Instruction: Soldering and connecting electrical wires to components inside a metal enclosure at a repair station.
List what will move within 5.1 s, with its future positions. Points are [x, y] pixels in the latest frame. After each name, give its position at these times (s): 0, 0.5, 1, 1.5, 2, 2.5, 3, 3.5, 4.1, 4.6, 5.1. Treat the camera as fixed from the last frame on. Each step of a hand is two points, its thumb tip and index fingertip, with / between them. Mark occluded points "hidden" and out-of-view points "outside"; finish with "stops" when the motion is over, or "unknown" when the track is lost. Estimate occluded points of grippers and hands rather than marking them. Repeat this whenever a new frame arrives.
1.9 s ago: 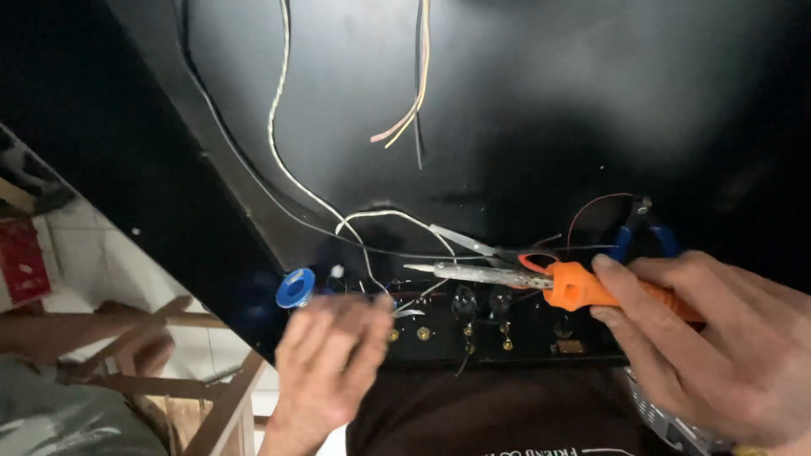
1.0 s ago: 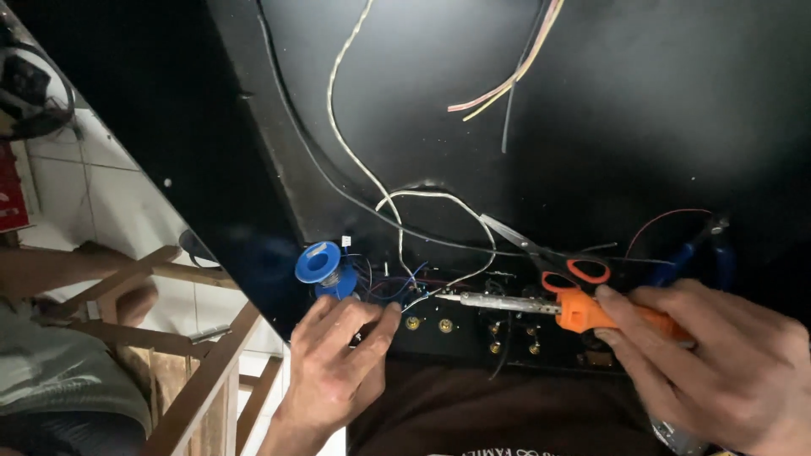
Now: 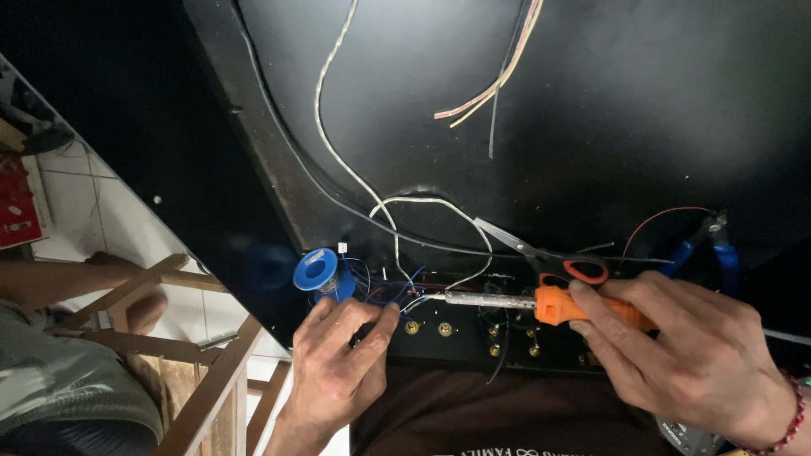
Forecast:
orange-handled soldering iron: [547, 305] [547, 306] [549, 304] [547, 306] [549, 306] [549, 308] [550, 309] [588, 294] [600, 291] [594, 288] [593, 289]
left hand: [377, 318]/[397, 314] [375, 316]/[399, 312] [381, 319]/[402, 312] [384, 314]/[403, 310] [382, 314]/[406, 312] [382, 315]/[405, 313] [358, 310]/[372, 293] [377, 311]/[371, 286] [408, 319]/[402, 274] [414, 318]/[418, 280] [424, 329]/[436, 296]
right hand: [583, 324]/[571, 285] [585, 320]/[575, 288] [587, 320]/[579, 289] [582, 320]/[574, 288] [587, 321]/[577, 287] [586, 323]/[577, 289] [587, 325]/[576, 290] [625, 305]/[628, 277] [632, 305]/[644, 273] [628, 305]/[639, 271] [625, 303]/[634, 274]

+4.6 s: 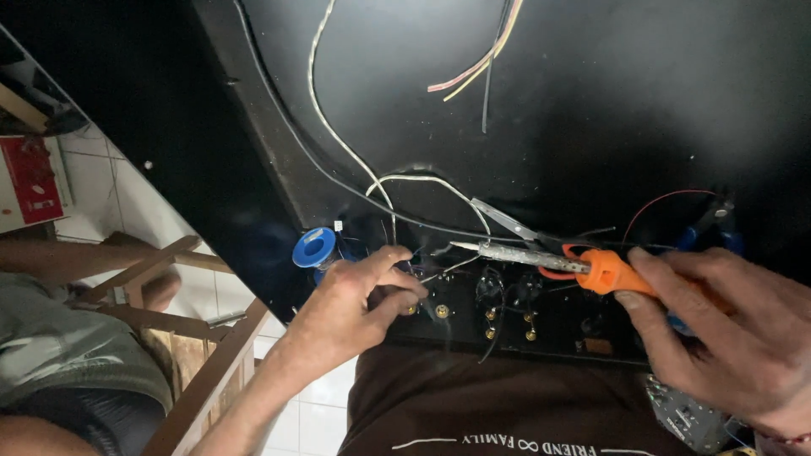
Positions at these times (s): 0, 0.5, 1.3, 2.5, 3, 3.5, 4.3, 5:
orange-handled soldering iron: [592, 270] [591, 270] [551, 300] [511, 298] [508, 298] [502, 299] [526, 302] [607, 304]
left hand: [410, 297]/[416, 259] [421, 309]/[433, 276] [382, 291]/[424, 253] [394, 283]/[430, 255] [396, 286]/[431, 257] [398, 286]/[433, 258] [395, 279]/[429, 262] [394, 279]/[428, 264]
right hand: [626, 287]/[638, 253] [623, 285]/[633, 255] [596, 326]/[576, 285] [548, 306]/[526, 283] [545, 301]/[526, 283] [534, 288]/[521, 284] [565, 318]/[551, 296] [660, 341]/[651, 283]

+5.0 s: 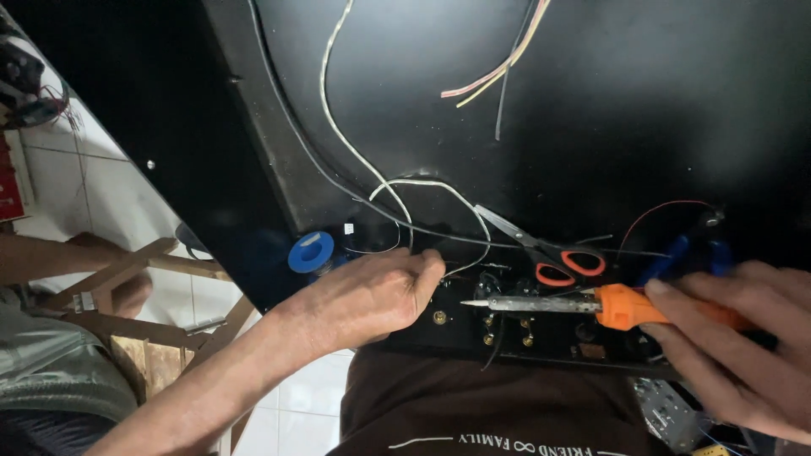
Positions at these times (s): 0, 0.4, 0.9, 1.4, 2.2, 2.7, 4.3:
orange-handled soldering iron: [608, 305] [605, 296] [602, 295] [602, 291] [605, 287] [603, 287] [611, 282]
thin blue wire: hidden hidden hidden hidden [406, 292] [413, 252] [413, 250]
left hand: [392, 281]/[428, 266] [399, 283]/[429, 265] [399, 281]/[429, 267] [399, 282]/[431, 265] [375, 269]/[414, 247] [399, 287]/[406, 267] [384, 309]/[433, 272]
right hand: [659, 341]/[652, 285] [651, 327]/[646, 277] [654, 325]/[646, 274] [650, 320]/[646, 272] [650, 317]/[655, 266] [648, 319]/[654, 266] [648, 304]/[667, 261]

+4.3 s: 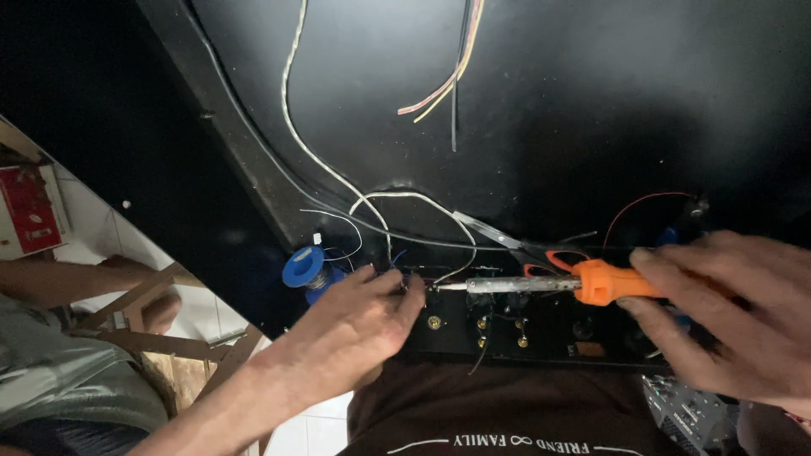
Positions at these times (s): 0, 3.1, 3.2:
blue spool of solder wire: [312, 274] [315, 298] [306, 288]
thin blue wire: [398, 258] [358, 263] [296, 296]
left hand: [373, 318]/[419, 279] [336, 295]/[318, 244] [284, 310]/[225, 260]
right hand: [627, 302]/[640, 258] [737, 226]/[757, 167] [698, 231]/[690, 194]

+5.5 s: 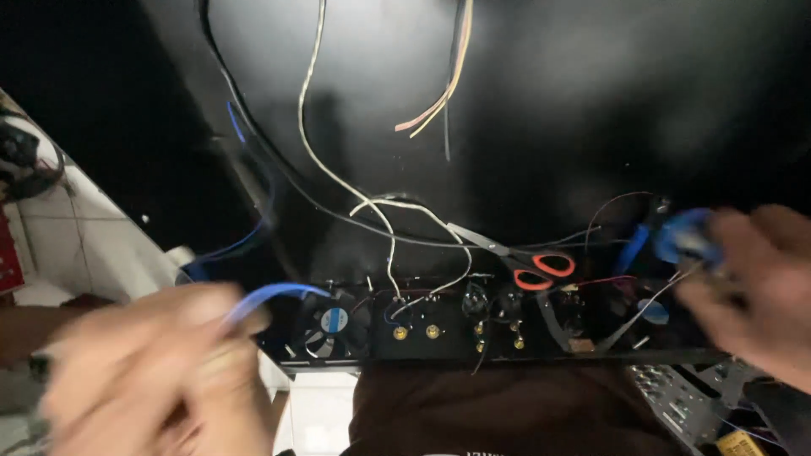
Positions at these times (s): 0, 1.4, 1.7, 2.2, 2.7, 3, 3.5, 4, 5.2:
blue spool of solder wire: [689, 241] [669, 285] stops
thin blue wire: [269, 293] [315, 271] [346, 248] [325, 274] [329, 249] [348, 222] [362, 222] [382, 227] [345, 269]
black cable: [304, 193] [304, 193] [304, 193] [304, 193] [304, 193] [304, 193] [304, 193] [304, 193] [300, 176]
left hand: [242, 326]/[230, 298] [318, 263]/[332, 294] [315, 269]/[333, 267] [321, 289]/[330, 263] [300, 271]/[327, 245] [308, 251]/[337, 221] [326, 242]/[343, 222] [344, 244]/[365, 225] [302, 309]/[322, 259]

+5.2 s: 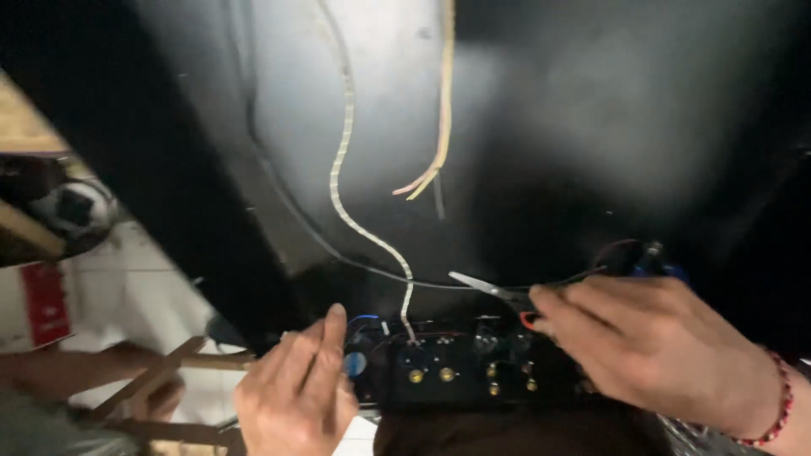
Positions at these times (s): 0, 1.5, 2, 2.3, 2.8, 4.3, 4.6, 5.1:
thin blue wire: [361, 318] hidden hidden hidden [315, 352] stops
black cable: [323, 243] [344, 271] [334, 251] [331, 251] [328, 287] [314, 257] [318, 245] [315, 221]
orange-handled scissors: [509, 296] [584, 307] [560, 287] stops
left hand: [325, 353]/[342, 309] [357, 301]/[352, 279] [355, 288]/[342, 267] [353, 288]/[337, 262] [398, 342]/[399, 321] [497, 342]/[509, 339] [504, 336]/[518, 325] [535, 328]/[551, 309]
right hand: [538, 331]/[533, 300] [559, 401]/[553, 386] [533, 386]/[510, 370] [524, 393]/[507, 378] [497, 375]/[489, 376] [533, 336]/[508, 324] [546, 335]/[530, 319] [556, 325]/[554, 312]

